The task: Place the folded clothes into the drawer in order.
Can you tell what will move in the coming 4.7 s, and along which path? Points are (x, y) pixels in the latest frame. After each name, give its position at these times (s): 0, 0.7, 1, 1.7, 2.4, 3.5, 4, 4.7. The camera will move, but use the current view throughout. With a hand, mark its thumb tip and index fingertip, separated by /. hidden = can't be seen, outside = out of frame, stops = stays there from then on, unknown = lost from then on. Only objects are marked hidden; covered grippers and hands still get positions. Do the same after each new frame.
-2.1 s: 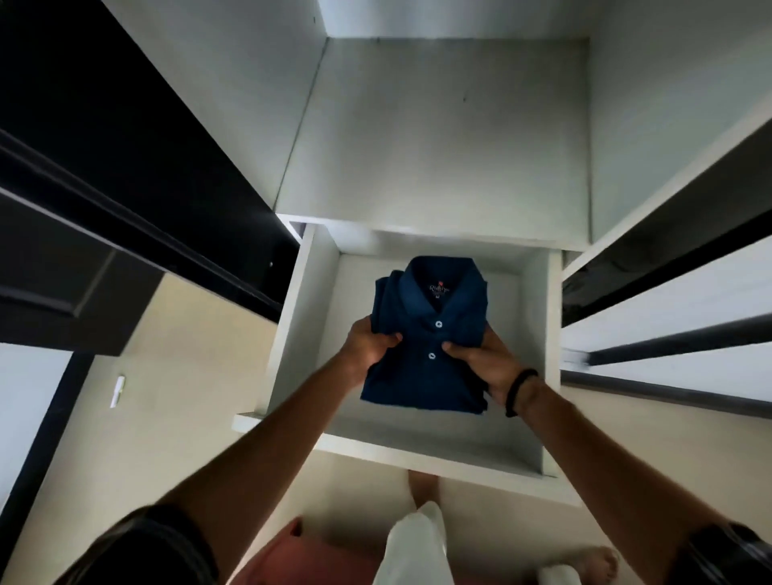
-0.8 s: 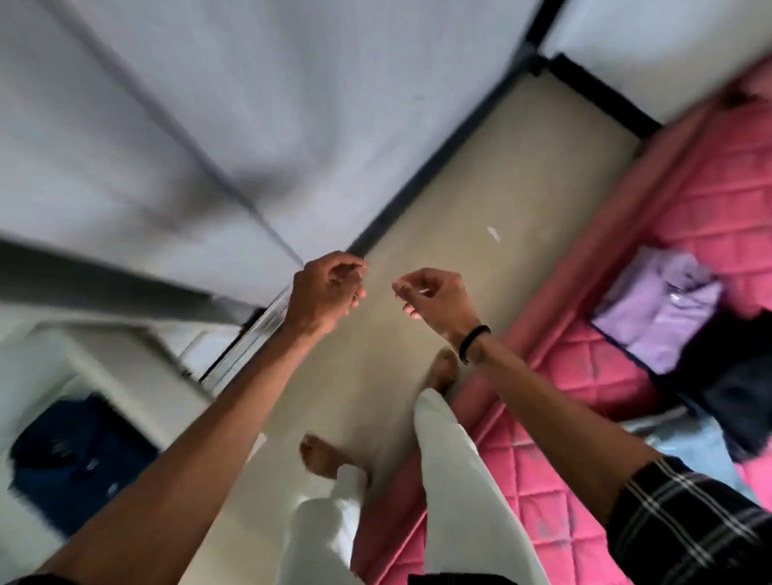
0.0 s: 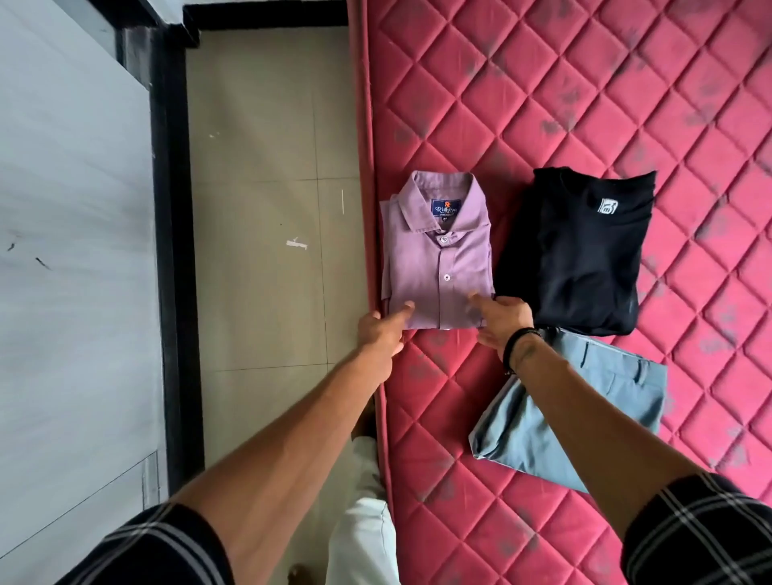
folded mauve shirt: (438, 253) (441, 250) (409, 278) outside outside outside stops
folded navy shirt: hidden (464, 226) (464, 226) (464, 226) (464, 226) (464, 226) (464, 226) (435, 255)
left hand: (413, 303)/(390, 314) (415, 253)/(398, 269) (364, 315)/(358, 305) outside outside outside (175, 470)/(189, 480) (417, 275)/(393, 273)
right hand: (467, 296)/(476, 309) (464, 256)/(463, 258) (435, 296)/(438, 282) outside outside outside (200, 474)/(199, 487) (461, 269)/(479, 265)

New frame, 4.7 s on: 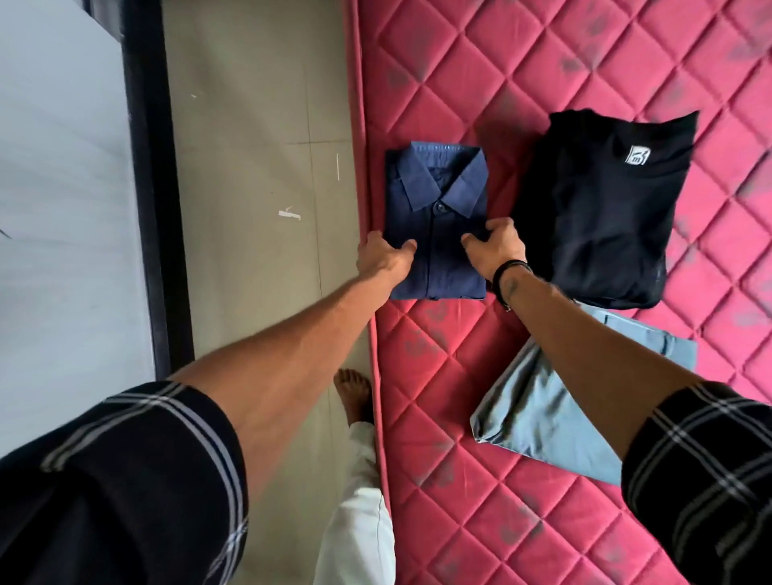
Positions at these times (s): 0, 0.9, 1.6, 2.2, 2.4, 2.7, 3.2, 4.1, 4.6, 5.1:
folded navy shirt: (437, 222) (226, 412) outside outside outside outside hidden hidden hidden hidden
left hand: (413, 241)/(388, 240) (136, 534)/(131, 495) outside outside outside outside outside outside outside outside
right hand: (463, 233)/(484, 229) (268, 442)/(256, 390) outside outside outside outside outside outside outside outside

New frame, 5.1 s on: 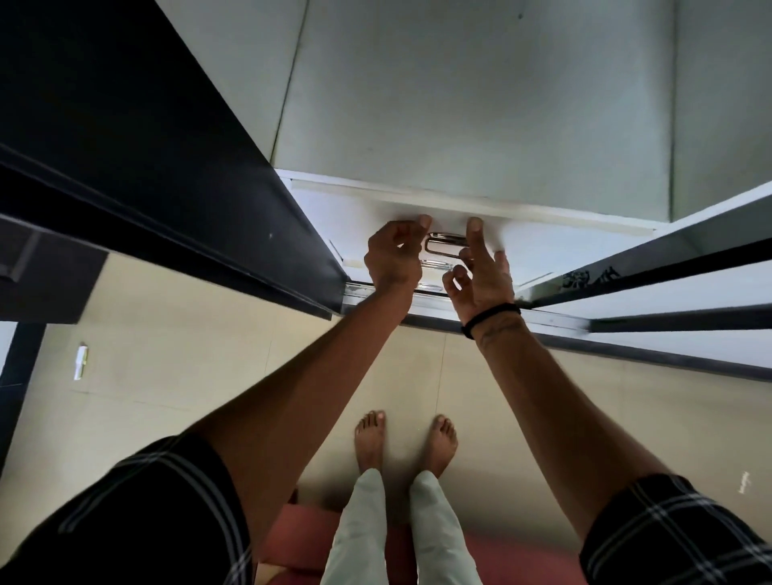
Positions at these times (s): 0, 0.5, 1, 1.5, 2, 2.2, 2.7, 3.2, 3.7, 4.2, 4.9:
white drawer with metal handle: (437, 265) (437, 265) (431, 260) (436, 263) (436, 301) (431, 327) stops
left hand: (426, 213)/(427, 229) (413, 248)/(413, 259) (417, 292)/(433, 265) (412, 301)/(426, 269) (408, 361)/(417, 341) (397, 415)/(407, 407) (446, 447)/(443, 432) outside outside outside outside
right hand: (470, 221)/(489, 245) (443, 270)/(445, 269) (435, 268)/(437, 266) (461, 251)/(437, 265) (438, 341)/(431, 354) (428, 400)/(428, 408) (464, 436)/(461, 447) outside outside outside outside

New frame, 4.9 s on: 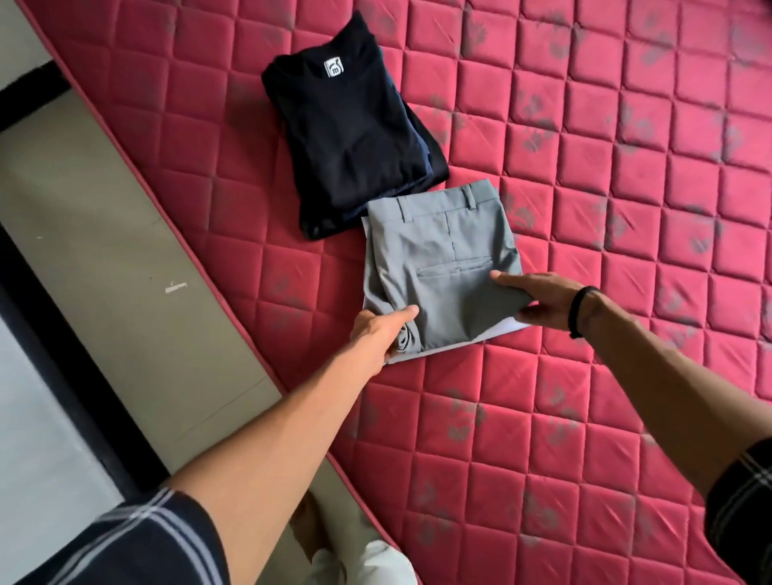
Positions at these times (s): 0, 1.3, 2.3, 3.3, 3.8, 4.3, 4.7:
folded dark grey trousers: (444, 268) outside outside outside stops
folded light grey-blue trousers: (489, 334) (489, 334) (489, 334) (489, 334) (489, 334) (439, 281) (352, 400)
left hand: (417, 308)/(390, 319) outside outside outside (368, 373)/(344, 360) (406, 320)/(378, 320) (310, 444)/(307, 419)
right hand: (489, 281)/(495, 289) outside outside outside (443, 351)/(448, 337) (460, 305)/(491, 285) (400, 387)/(403, 359)

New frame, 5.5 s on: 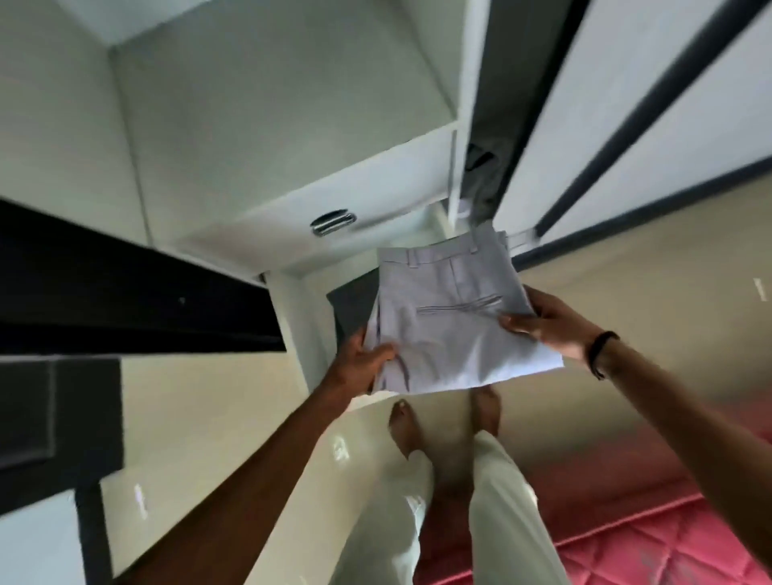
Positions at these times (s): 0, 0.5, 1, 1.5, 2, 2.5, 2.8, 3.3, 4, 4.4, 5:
white drawer with metal handle: (344, 308) (344, 308) (344, 308) (375, 285) (358, 262) (359, 253) stops
white drawer with metal handle: hidden hidden hidden hidden (350, 282) (350, 282) (367, 274) (371, 273) (393, 309) (383, 313) (383, 313)
folded light grey-blue trousers: (456, 316) (375, 313) (365, 314) (365, 314) hidden hidden hidden hidden hidden hidden hidden
left hand: (398, 352)/(391, 337) (337, 365)/(325, 352) (371, 413)/(378, 410) (346, 349)/(347, 342) (327, 264)/(328, 266) (363, 270)/(364, 270) (366, 291)/(362, 269) (365, 300)/(355, 272) (406, 386)/(384, 348) (412, 363)/(403, 357) (645, 330)/(635, 337)
right hand: (500, 321)/(496, 295) (433, 316)/(428, 306) (426, 383)/(438, 399) (398, 318)/(399, 323) (352, 275)/(374, 247) (376, 281)/(386, 264) (368, 278)/(367, 273) (369, 264)/(371, 273) (403, 341)/(408, 351) (421, 362)/(425, 367) (663, 377)/(656, 379)

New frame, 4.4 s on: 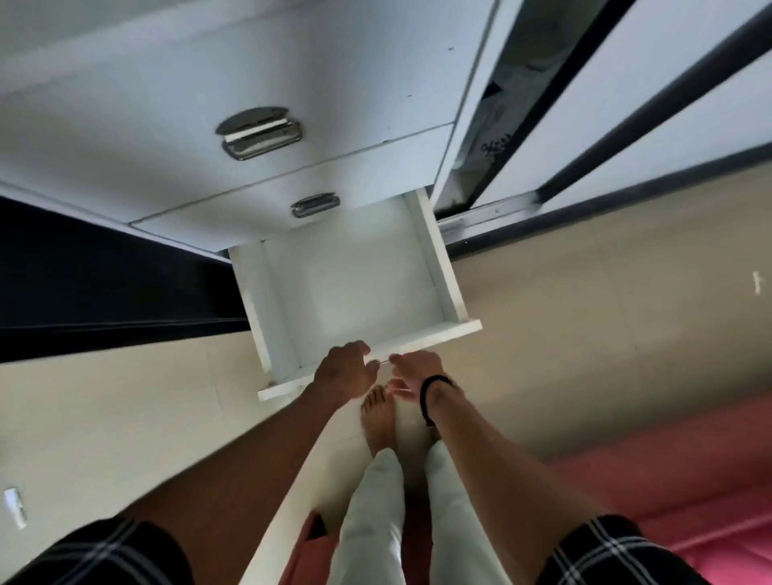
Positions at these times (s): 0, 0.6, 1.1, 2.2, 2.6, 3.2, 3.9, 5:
left hand: (380, 363)/(367, 351) (740, 356)/(719, 363) outside outside outside outside/(770, 578) outside/(722, 538) outside/(769, 549)
right hand: (392, 361)/(397, 366) (729, 413)/(718, 415) outside outside outside outside outside outside

